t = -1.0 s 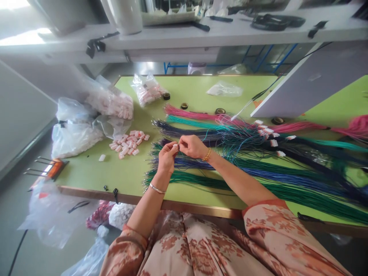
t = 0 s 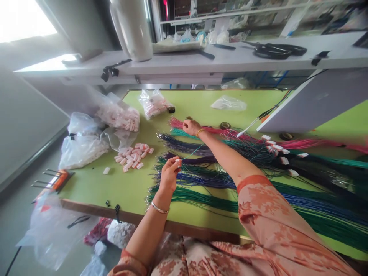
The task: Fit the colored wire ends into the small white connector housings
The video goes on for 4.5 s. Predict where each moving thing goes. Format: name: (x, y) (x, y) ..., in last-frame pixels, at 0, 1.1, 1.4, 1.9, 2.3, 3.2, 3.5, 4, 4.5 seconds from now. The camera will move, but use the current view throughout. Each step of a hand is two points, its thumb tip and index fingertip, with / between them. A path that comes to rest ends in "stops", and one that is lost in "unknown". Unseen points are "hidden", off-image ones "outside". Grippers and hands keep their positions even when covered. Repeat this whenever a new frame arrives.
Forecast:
small white connector housing: (178, 162) (180, 161) (181, 160) (181, 162) (181, 160) (191, 155) (199, 160) hidden hidden
single pink wire: (184, 125) (214, 147) (213, 148) (212, 150) (213, 149) (200, 154) (213, 158) (225, 156) (224, 152)
left hand: (180, 161)/(178, 159) (184, 160)/(180, 157) (184, 161)/(180, 157) (185, 163)/(182, 161) (183, 162)/(180, 159) (197, 156)/(193, 154) (207, 160)/(205, 161) (214, 167)/(205, 171) (207, 169)/(203, 175)
right hand: (184, 128)/(183, 129) (188, 161)/(189, 163) (188, 161)/(190, 163) (186, 163)/(187, 165) (186, 162)/(185, 164) (207, 162)/(203, 158) (224, 161)/(218, 160) (210, 145)/(202, 136) (221, 126)/(224, 124)

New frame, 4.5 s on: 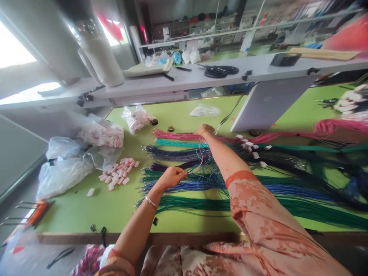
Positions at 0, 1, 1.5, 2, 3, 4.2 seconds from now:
black tape roll: (203, 137) (200, 162) (203, 168) (204, 167) (204, 170) (194, 186)
single pink wire: (201, 156) (203, 155) (205, 154) (205, 155) (207, 157) (199, 164)
left hand: (188, 174)/(186, 180) (200, 170)/(196, 170) (199, 174)/(199, 178) (201, 174)/(201, 174) (196, 176)/(196, 178) (189, 176)/(187, 175)
right hand: (200, 132)/(202, 131) (203, 163)/(202, 166) (202, 174)/(203, 177) (204, 172)/(203, 174) (208, 170)/(209, 173) (197, 197)/(196, 193)

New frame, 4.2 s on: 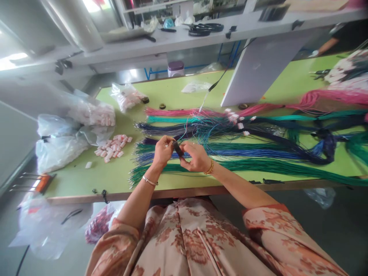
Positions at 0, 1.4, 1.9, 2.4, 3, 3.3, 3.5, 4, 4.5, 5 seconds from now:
black tape roll: (178, 149) (171, 140) (172, 138) (179, 149) (173, 134) (170, 137) (173, 144) (180, 158) (178, 146) (174, 131)
left hand: (175, 143)/(174, 143) (169, 147)/(170, 147) (173, 149)/(170, 147) (170, 144)/(172, 142) (173, 149)/(177, 149) (172, 149)/(171, 148) (171, 149)/(170, 146) (178, 149)/(175, 153) (179, 145)/(176, 149) (171, 143)/(169, 144)
right hand: (181, 159)/(181, 156) (172, 150)/(174, 146) (173, 135)/(173, 127) (179, 156)/(179, 153) (166, 138)/(171, 136) (168, 138)/(168, 133) (170, 149)/(174, 143) (175, 151)/(178, 157) (177, 152)/(180, 158) (167, 137)/(163, 128)

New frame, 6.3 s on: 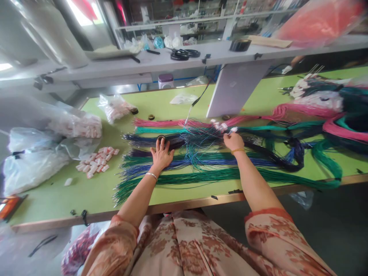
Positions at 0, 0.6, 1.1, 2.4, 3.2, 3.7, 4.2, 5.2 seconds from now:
small white connector housing: hidden hidden hidden hidden hidden hidden (92, 178) (95, 191)
bundle of dark green wires: (184, 177) (184, 177) (184, 177) (163, 189) (145, 193) (131, 206) stops
left hand: (173, 151)/(169, 142) (173, 152)/(169, 143) (167, 155)/(164, 144) (140, 192)/(136, 184) (136, 197)/(136, 191) (131, 191)/(132, 185) (93, 185)/(99, 176) (94, 191)/(96, 185)
right hand: (225, 136)/(226, 139) (174, 147)/(176, 133) (188, 139)/(190, 131) (143, 179)/(134, 176) (125, 183)/(128, 182) (128, 175)/(129, 174) (139, 185)/(141, 184) (118, 188)/(118, 188)

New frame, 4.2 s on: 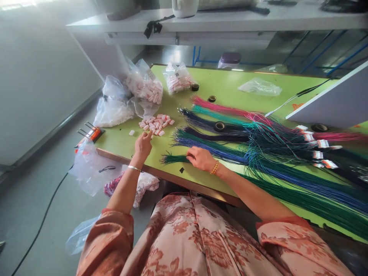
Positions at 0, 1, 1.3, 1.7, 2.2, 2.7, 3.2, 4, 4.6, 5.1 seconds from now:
small white connector housing: (148, 134) (157, 145) (167, 150) (176, 152) (179, 152) (180, 153) (181, 158) (176, 158) (177, 156) (182, 152)
single dark green wire: hidden (172, 151) (172, 150) (182, 154) (185, 155) (184, 155) (184, 160) (184, 159) hidden hidden
single blue wire: hidden hidden hidden hidden hidden hidden hidden (194, 142) (179, 148) (187, 155)
left hand: (148, 140)/(153, 134) (158, 145)/(157, 141) (166, 149)/(168, 145) (175, 151)/(177, 147) (180, 152)/(180, 149) (183, 152)/(182, 152) (183, 157)/(180, 156) (178, 155)/(177, 155) (179, 153)/(178, 153) (181, 152)/(181, 149)
right hand: (188, 157)/(188, 157) (174, 151)/(173, 152) (174, 152)/(175, 154) (184, 156)/(185, 160) (187, 157)/(191, 162) (186, 157)/(189, 162) (184, 163)/(184, 167) (196, 144)/(196, 146) (180, 148)/(181, 149) (189, 156)/(191, 159)

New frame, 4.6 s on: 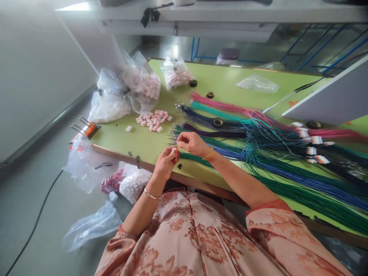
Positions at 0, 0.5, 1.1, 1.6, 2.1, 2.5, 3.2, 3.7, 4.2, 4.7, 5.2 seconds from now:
small white connector housing: (175, 152) (179, 148) (181, 150) (183, 151) (182, 148) (181, 148) (181, 145) (184, 139) (185, 139) (185, 141) (186, 142)
single blue wire: (177, 144) (185, 151) (186, 151) (186, 151) (189, 151) hidden hidden hidden hidden hidden hidden
single green wire: hidden hidden hidden hidden hidden (183, 127) (188, 125) (189, 136) (190, 142) stops
left hand: (177, 149)/(176, 149) (179, 147)/(179, 145) (183, 148)/(181, 148) (186, 149)/(183, 149) (185, 144)/(183, 144) (184, 144)/(182, 146) (184, 142)/(182, 142) (186, 137)/(183, 137) (186, 138)/(184, 135) (187, 139)/(184, 137) (188, 140)/(185, 140)
right hand: (178, 144)/(178, 145) (187, 152)/(189, 155) (188, 153)/(191, 156) (187, 154)/(188, 158) (191, 130)/(190, 131) (185, 127)/(185, 128) (189, 125)/(190, 126) (191, 138)/(191, 140) (192, 142)/(193, 146) (191, 144)/(192, 148) (189, 146)/(189, 150)

